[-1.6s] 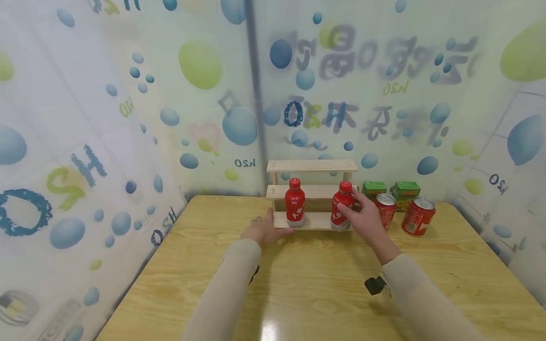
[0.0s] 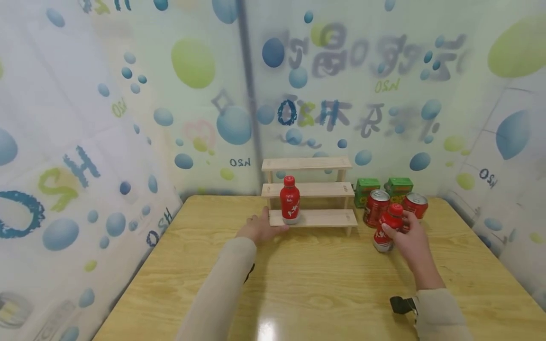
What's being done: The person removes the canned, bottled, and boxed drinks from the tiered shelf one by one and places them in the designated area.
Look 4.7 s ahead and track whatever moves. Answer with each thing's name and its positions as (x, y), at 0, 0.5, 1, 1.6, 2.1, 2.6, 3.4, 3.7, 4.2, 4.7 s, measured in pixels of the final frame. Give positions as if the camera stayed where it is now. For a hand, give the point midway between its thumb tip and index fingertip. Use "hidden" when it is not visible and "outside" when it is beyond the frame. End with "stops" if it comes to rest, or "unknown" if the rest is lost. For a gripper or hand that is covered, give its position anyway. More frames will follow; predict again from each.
red drink bottle: (290, 200) (290, 200) (290, 200) (290, 200) (290, 200) (290, 200) (294, 202) (303, 203) (342, 212) (392, 224)
right hand: (389, 217) (389, 214) (357, 192) (295, 191) (286, 192) (285, 192) (290, 193) (301, 194) (342, 200) (396, 211)

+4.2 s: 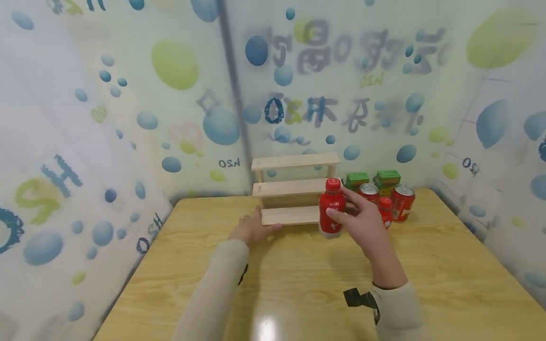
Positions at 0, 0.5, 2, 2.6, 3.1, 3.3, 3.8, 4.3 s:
red drink bottle: (332, 208) (381, 217) (411, 215) (413, 222) stops
right hand: (331, 197) (384, 204) (415, 205) (417, 210) (420, 212) (418, 211) (418, 210) (423, 198)

